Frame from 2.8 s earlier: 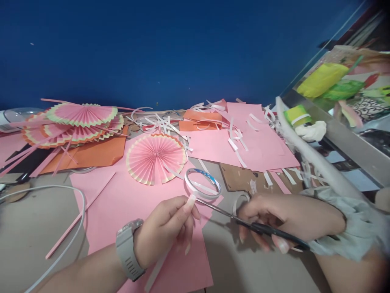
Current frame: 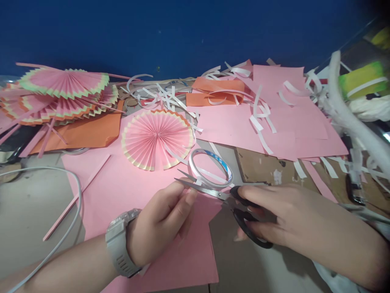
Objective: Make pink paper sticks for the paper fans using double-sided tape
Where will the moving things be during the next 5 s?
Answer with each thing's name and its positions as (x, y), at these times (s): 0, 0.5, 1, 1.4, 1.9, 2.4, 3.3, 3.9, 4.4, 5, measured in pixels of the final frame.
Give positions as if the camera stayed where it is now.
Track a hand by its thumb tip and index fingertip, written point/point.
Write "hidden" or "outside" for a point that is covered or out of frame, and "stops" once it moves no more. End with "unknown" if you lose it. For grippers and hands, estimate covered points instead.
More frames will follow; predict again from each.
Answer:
black-handled scissors: (225, 197) (223, 195) (223, 193) (223, 192) (222, 192) (249, 193) (242, 150) (265, 165) (243, 201) (290, 186)
roll of double-sided tape: (211, 168) (211, 168) (211, 168) (211, 168) (211, 168) (209, 166) (192, 176) (214, 175) (201, 206) (210, 198)
pink paper strip with white tape: (171, 226) (171, 224) (171, 222) (171, 221) (171, 222) (171, 227) (169, 248) (170, 261) (176, 244) (183, 235)
left hand: (194, 192)/(184, 223) (193, 188)/(186, 216) (193, 186)/(188, 211) (192, 184)/(187, 209) (192, 187)/(190, 210) (193, 186)/(206, 194) (185, 201)/(193, 169) (191, 206)/(204, 227) (224, 234)/(205, 199) (195, 195)/(178, 205)
right hand: (249, 214)/(250, 215) (243, 212)/(245, 208) (243, 212)/(248, 208) (243, 208)/(249, 209) (241, 210)/(245, 206) (247, 214)/(249, 204) (250, 172)/(260, 148) (244, 182)/(246, 182) (229, 236)/(225, 213) (292, 240)/(241, 203)

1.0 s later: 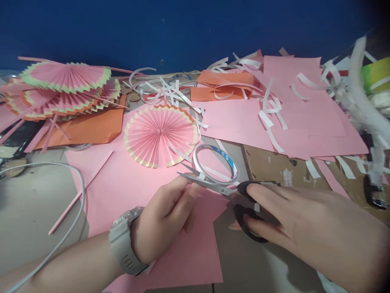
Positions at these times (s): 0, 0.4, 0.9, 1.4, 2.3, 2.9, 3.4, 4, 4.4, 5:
black-handled scissors: (229, 192) (229, 191) (228, 191) (258, 193) (251, 148) (279, 164) (254, 203) (312, 188) outside (231, 186)
roll of double-sided tape: (216, 164) (216, 164) (216, 164) (215, 164) (197, 174) (221, 173) (206, 205) (216, 197) (271, 157) (274, 142)
pink paper strip with white tape: (175, 221) (175, 220) (175, 221) (175, 227) (173, 249) (174, 262) (180, 245) (188, 237) (170, 207) (145, 220)
left hand: (198, 185)/(192, 211) (197, 183)/(192, 209) (197, 186)/(194, 209) (199, 185)/(212, 193) (190, 201)/(198, 167) (197, 206)/(209, 228) (231, 237)/(212, 199) (201, 195)/(184, 205) (166, 167)/(165, 177) (187, 166)/(189, 165)
right hand: (250, 213)/(256, 208) (251, 209)/(257, 210) (248, 210)/(253, 206) (256, 216)/(258, 204) (260, 170)/(271, 145) (254, 182)/(256, 182) (239, 240)/(232, 214) unknown

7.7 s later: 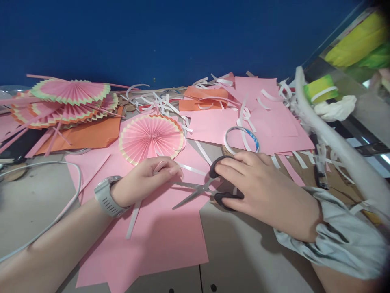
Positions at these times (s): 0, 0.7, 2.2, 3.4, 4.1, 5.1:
black-handled scissors: (204, 188) (208, 193) (200, 196) (201, 194) (200, 194) (204, 187)
pink paper strip with white tape: (139, 203) (140, 201) (136, 214) (134, 214) (135, 213) (136, 210)
left hand: (179, 169)/(181, 179) (177, 169)/(170, 180) (184, 199)/(183, 203) (188, 196)/(185, 201) (183, 197)/(183, 201) (182, 193)/(181, 196)
right hand: (222, 192)/(220, 178) (223, 195)/(220, 182) (215, 198)/(214, 183) (218, 195)/(216, 182) (218, 196)/(216, 181) (220, 190)/(219, 175)

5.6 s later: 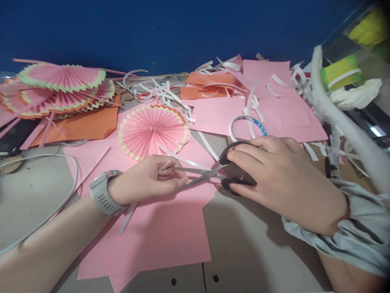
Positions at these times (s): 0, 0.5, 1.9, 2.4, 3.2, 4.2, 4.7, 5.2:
black-handled scissors: (211, 173) (222, 163) (210, 182) (208, 180) (210, 180) (210, 180) (210, 177) (216, 169)
left hand: (184, 182)/(181, 185) (184, 176)/(186, 181) (186, 183)/(187, 188) (182, 183)/(183, 188) (181, 184)/(182, 189) (179, 184)/(181, 189) (181, 180)/(180, 186) (180, 168)/(177, 173)
right hand: (232, 176)/(230, 160) (243, 168)/(240, 152) (226, 181)/(222, 168) (229, 179)/(226, 166) (232, 180)/(228, 167) (227, 181)/(227, 168) (229, 180)/(229, 165) (235, 172)/(237, 156)

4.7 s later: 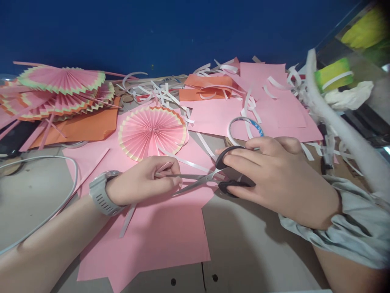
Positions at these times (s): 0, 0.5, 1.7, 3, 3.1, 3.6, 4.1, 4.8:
black-handled scissors: (208, 177) (215, 169) (230, 153) (231, 147) (231, 147) (227, 151) (214, 170) (229, 197)
pink paper strip with white tape: (135, 203) (137, 198) (137, 198) (137, 199) (137, 199) (137, 199) (141, 193) (140, 191)
left hand: (180, 181)/(179, 186) (178, 169)/(176, 174) (185, 174)/(185, 175) (177, 179)/(183, 180) (176, 181)/(179, 181) (183, 172)/(170, 180) (173, 151)/(167, 166) (166, 144)/(171, 160)
right hand: (227, 180)/(227, 166) (233, 173)/(234, 156) (242, 161)/(245, 143) (239, 159)/(248, 141) (239, 160)/(248, 141) (239, 161)/(242, 143) (226, 174)/(226, 155) (280, 205)/(256, 258)

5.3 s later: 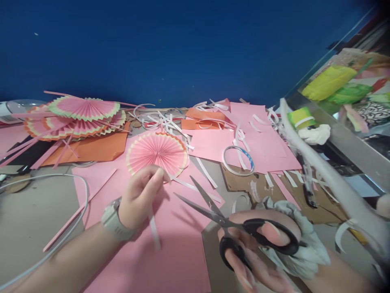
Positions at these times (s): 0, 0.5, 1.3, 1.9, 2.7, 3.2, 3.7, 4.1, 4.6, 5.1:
black-handled scissors: (224, 222) (202, 215) (202, 210) (201, 211) (201, 205) (202, 204) (205, 198) (205, 197) (207, 198) (199, 205)
pink paper strip with white tape: (151, 212) (159, 222) (163, 225) (164, 226) (165, 226) (163, 223) (165, 228) (164, 229) (161, 228) (158, 223)
left hand: (162, 175)/(168, 187) (183, 196)/(186, 190) (186, 193)/(190, 191) (187, 193)/(192, 193) (184, 190)/(189, 190) (186, 195)/(192, 185) (188, 201)/(197, 185) (189, 202)/(201, 182) (184, 201)/(192, 194) (188, 197)/(193, 191)
right hand: (271, 229)/(254, 286) (206, 225)/(197, 236) (206, 228)/(196, 234) (206, 229)/(197, 235) (220, 225)/(199, 239) (226, 222)/(198, 243) (232, 219)/(199, 242) (231, 209)/(202, 236) (236, 203)/(201, 241) (222, 230)/(192, 238)

